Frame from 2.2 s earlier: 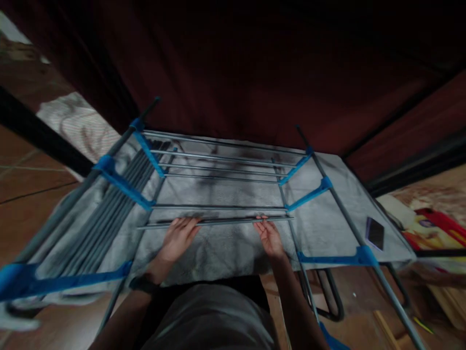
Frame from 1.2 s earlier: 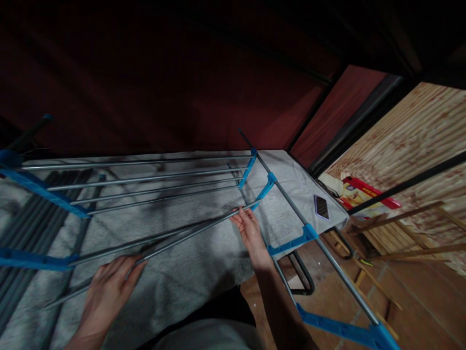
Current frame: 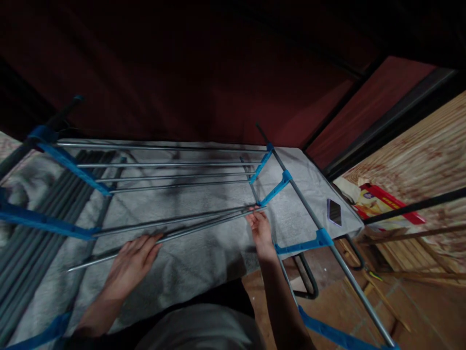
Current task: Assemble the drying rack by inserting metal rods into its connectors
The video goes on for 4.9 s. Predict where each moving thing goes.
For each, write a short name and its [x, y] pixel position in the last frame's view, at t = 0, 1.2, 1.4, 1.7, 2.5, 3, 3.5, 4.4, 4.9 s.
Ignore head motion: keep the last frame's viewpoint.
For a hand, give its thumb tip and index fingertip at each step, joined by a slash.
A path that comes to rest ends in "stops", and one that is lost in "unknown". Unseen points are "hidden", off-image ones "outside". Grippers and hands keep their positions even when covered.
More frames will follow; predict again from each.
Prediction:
thin grey metal rod: [191, 230] [211, 236] [212, 236] [200, 240] [190, 234] [198, 225] [217, 192] [171, 223] [171, 229]
left hand: [159, 245]/[162, 238] [182, 251]/[196, 235] [183, 250]/[195, 236] [182, 251]/[196, 237] [181, 244]/[186, 238] [165, 238]/[171, 232] [183, 225]/[186, 220] [156, 230]/[152, 221] [138, 231]/[137, 232]
right hand: [253, 212]/[257, 211] [237, 229]/[241, 230] [236, 228]/[240, 232] [227, 232]/[230, 231] [240, 214]/[241, 214] [252, 206]/[253, 207] [206, 197]/[205, 190] [187, 223]/[172, 219] [203, 224]/[195, 221]

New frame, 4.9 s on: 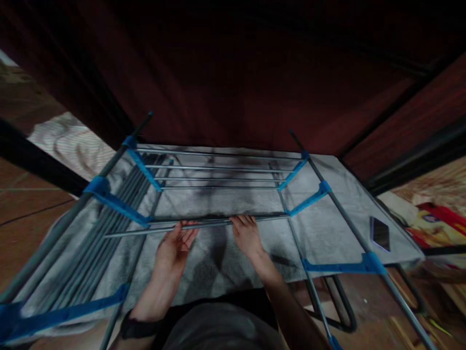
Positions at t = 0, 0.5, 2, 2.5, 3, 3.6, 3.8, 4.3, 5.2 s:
thin grey metal rod: [208, 226] [215, 222] [219, 220] [218, 221] [218, 219] [218, 215] [217, 216] [221, 216] [215, 218]
left hand: [183, 223]/[183, 224] [190, 225]/[190, 223] [195, 223]/[195, 220] [195, 222]/[194, 220] [196, 220]/[196, 218] [198, 214]/[192, 221] [197, 214]/[192, 220] [200, 210]/[194, 223] [176, 224]/[167, 228]
right hand: [235, 225]/[227, 221] [273, 221]/[279, 212] [282, 212]/[284, 214] [285, 214]/[285, 215] [296, 214]/[300, 206] [295, 215]/[299, 207] [295, 215]/[299, 207] [294, 218]/[300, 209] [236, 219]/[229, 214]

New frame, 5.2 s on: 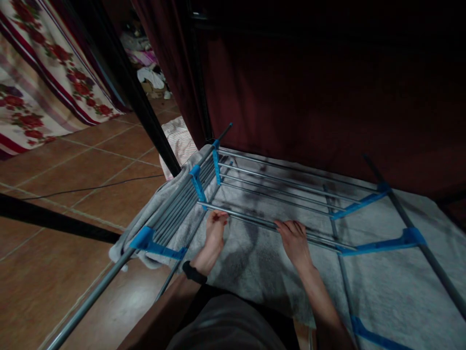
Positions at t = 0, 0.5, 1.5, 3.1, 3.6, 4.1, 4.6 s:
left hand: [229, 215]/[222, 216] [201, 207]/[197, 207] [189, 192]/[198, 198] unknown
right hand: [279, 229]/[273, 223] [281, 232]/[272, 225] [262, 225]/[256, 219] [257, 223]/[258, 219] [257, 220]/[258, 219] [220, 209]/[212, 203] [213, 207]/[208, 201]

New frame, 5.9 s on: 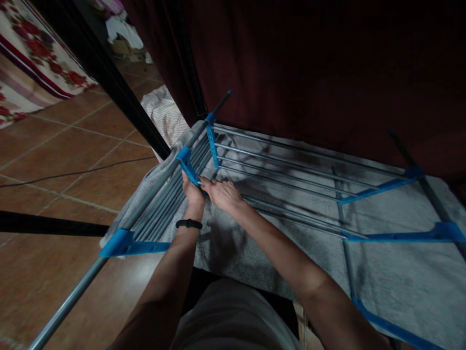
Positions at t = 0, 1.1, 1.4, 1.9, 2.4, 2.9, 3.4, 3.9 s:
left hand: [180, 167]/[188, 183] [191, 172]/[195, 181] [189, 174]/[197, 181] [184, 170]/[193, 183] [188, 174]/[199, 181] [190, 175]/[200, 181] [187, 173]/[200, 181] [187, 172]/[201, 180]
right hand: [203, 188]/[198, 179] [211, 193]/[202, 183] [207, 193]/[202, 185] [201, 188]/[199, 182] [203, 189]/[203, 191] stops

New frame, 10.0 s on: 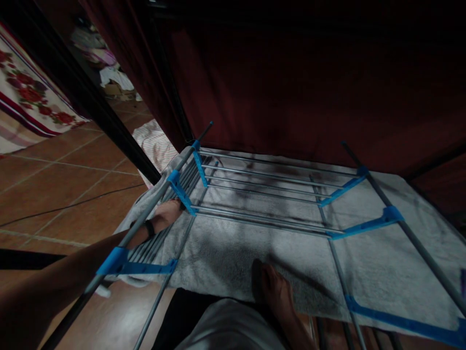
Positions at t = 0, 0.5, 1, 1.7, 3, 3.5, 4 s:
thin grey metal rod: hidden hidden [138, 157] [254, 150] [247, 245] [254, 247] [252, 242]
right hand: [266, 274]/[259, 275] [264, 272]/[259, 273] [265, 273]/[259, 275] [265, 272]/[258, 275] [325, 255]/[320, 254] [331, 259]/[326, 258] [328, 251]/[327, 252]

